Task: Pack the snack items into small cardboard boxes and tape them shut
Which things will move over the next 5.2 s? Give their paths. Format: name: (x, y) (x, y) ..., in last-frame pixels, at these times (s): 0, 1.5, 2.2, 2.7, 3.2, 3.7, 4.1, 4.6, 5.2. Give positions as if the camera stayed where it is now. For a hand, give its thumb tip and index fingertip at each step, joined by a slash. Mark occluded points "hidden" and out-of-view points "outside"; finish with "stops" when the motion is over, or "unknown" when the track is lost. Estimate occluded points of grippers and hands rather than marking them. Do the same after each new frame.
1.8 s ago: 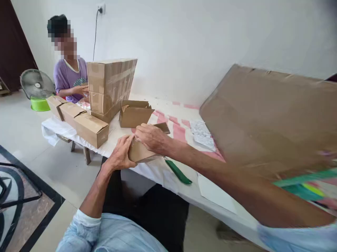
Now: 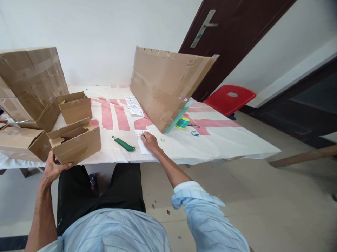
small open cardboard box: (76, 143) (79, 147) (87, 156) (92, 158) (92, 159) (91, 158) (86, 149) (73, 143) (73, 143)
purple soft packet: hidden hidden (86, 153) (94, 157) (93, 157) (92, 151) (91, 125) (72, 113) (77, 138)
left hand: (72, 162)/(61, 148) (71, 165)/(58, 144) (74, 172)/(68, 146) (78, 176)/(74, 148) (83, 174)/(76, 145) (83, 173)/(74, 143) (73, 156)/(64, 131) (64, 126)/(58, 109) (74, 152)/(59, 140)
right hand: (142, 137)/(142, 139) (143, 141)/(139, 139) (111, 141)/(107, 142) (99, 156)/(99, 152) (99, 155)/(99, 155) (93, 144)/(94, 147) (97, 112)/(97, 115) (84, 101)/(76, 110) (87, 151)/(82, 132)

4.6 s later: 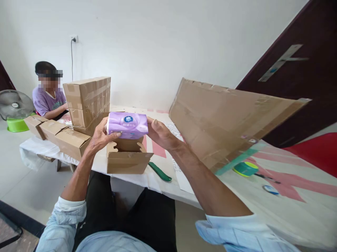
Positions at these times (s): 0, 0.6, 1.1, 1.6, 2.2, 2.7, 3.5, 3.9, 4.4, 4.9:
purple soft packet: (127, 125) (126, 146) (137, 154) (136, 186) (130, 172) (128, 172) (125, 194) (124, 196) (127, 199) (124, 199)
left hand: (121, 134)/(117, 119) (121, 156)/(114, 143) (123, 164)/(125, 155) (130, 179)/(130, 158) (134, 181)/(111, 152) (136, 184)/(108, 153) (130, 198)/(110, 171) (130, 198)/(111, 172) (132, 204)/(114, 173) (128, 203)/(113, 172)
right hand: (147, 118)/(130, 122) (134, 159)/(136, 142) (146, 155)/(143, 143) (144, 174)/(139, 161) (141, 178)/(142, 184) (141, 178)/(141, 183) (133, 197)/(142, 197) (131, 197)/(133, 189) (132, 198)/(134, 192) (129, 198)/(132, 192)

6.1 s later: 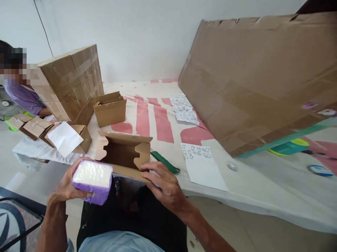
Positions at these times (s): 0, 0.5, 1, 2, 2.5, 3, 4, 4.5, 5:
small open cardboard box: (125, 155) (121, 166) (122, 164) (120, 138) (117, 141) (116, 139) (116, 139) (119, 139) (119, 138)
purple soft packet: (93, 181) (86, 191) (88, 190) (94, 161) (104, 181) (99, 161) stops
left hand: (91, 195)/(91, 163) (80, 206)/(87, 173) (82, 205)/(89, 172) (94, 166)/(91, 149) (105, 187)/(102, 167) (98, 167)/(100, 144) (100, 167)/(101, 148) (100, 168)/(102, 148) (100, 165)/(101, 151)
right hand: (147, 175)/(141, 178) (140, 195)/(134, 192) (141, 190)/(136, 186) (141, 139)/(140, 136) (133, 141)/(129, 134) (126, 130)/(123, 133) (121, 137)/(122, 143) (120, 133)/(119, 137) (121, 132)/(121, 136)

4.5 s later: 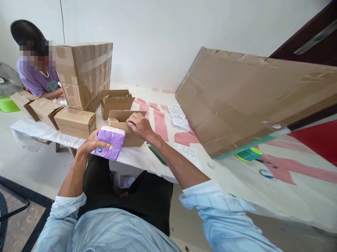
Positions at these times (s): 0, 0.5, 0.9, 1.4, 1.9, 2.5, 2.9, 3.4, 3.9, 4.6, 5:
small open cardboard box: (126, 127) (127, 126) (127, 126) (126, 127) (134, 128) (134, 132) (133, 128) (136, 128) (140, 131) (149, 126) (146, 124)
purple soft packet: (110, 143) (111, 141) (111, 140) (111, 141) (118, 140) (119, 145) (119, 143) (120, 140) (120, 139) (123, 140) (126, 137)
left hand: (110, 147)/(111, 132) (112, 144)/(111, 134) (112, 142)/(111, 133) (112, 143)/(111, 133) (118, 142)/(116, 133) (121, 147)/(119, 137) (121, 145)/(119, 135) (122, 142)/(120, 133) (122, 140)/(120, 133) (125, 142)/(122, 132) (128, 140)/(126, 130)
right hand: (128, 122)/(126, 126) (129, 121)/(128, 126) (132, 122)/(127, 124) (130, 122)/(128, 125) (136, 124)/(133, 127) (135, 127)/(135, 130) (135, 123)/(133, 127) (140, 126)/(136, 130) (152, 125)/(150, 127) (184, 115)/(186, 116) (188, 112)/(189, 118)

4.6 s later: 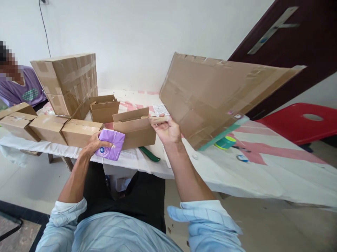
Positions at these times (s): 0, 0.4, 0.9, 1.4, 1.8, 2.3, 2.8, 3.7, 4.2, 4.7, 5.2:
small open cardboard box: (134, 129) (131, 128) (134, 131) (134, 131) (134, 131) (131, 137) (138, 139) (136, 120) (114, 119) (107, 115) (102, 111)
purple soft packet: (111, 144) (114, 141) (115, 141) (113, 143) (111, 144) (107, 153) (106, 156) (105, 115) hidden hidden hidden
small taped cardboard box: (82, 133) (82, 133) (82, 133) (82, 133) (82, 133) (82, 133) (82, 133) (82, 133) (82, 133) (82, 133) (103, 132)
torn cardboard scrap: (158, 120) (158, 121) (200, 133) outside stops
left hand: (112, 146)/(110, 137) (115, 143)/(114, 134) (118, 143)/(116, 133) (117, 146)/(113, 135) (113, 148)/(110, 136) (108, 159)/(110, 141) (106, 164)/(109, 142) (106, 119)/(110, 111) (108, 100)/(108, 96) (95, 127)/(101, 113) (94, 141)/(97, 123)
right hand: (163, 116)/(165, 117) (165, 113)/(167, 118) (207, 123)/(210, 127) (188, 176)/(188, 177) (182, 174)/(182, 177) (145, 152)/(150, 127) (146, 150)/(156, 126) (142, 129)/(154, 109) (125, 122)/(130, 105) unknown

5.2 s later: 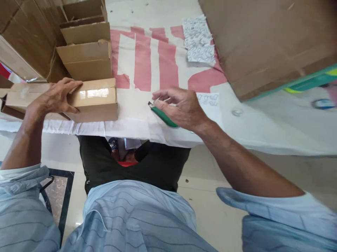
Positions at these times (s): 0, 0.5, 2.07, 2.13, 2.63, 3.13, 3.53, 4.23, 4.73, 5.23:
small taped cardboard box: (92, 100) (121, 105) (109, 95) stops
blank white paper sheet: hidden hidden hidden hidden hidden (174, 154) (245, 161) (226, 95) (203, 73) (210, 66)
left hand: (82, 117)/(82, 86) (111, 120)/(108, 89) (172, 128)/(185, 112) (171, 128)/(184, 112) (166, 130)/(175, 117) (170, 128)/(175, 118) (199, 133)/(197, 113) (218, 80)/(200, 83) (187, 109)/(192, 103) (145, 118)/(152, 114)
right hand: (151, 104)/(149, 101) (135, 159)/(133, 158) unknown

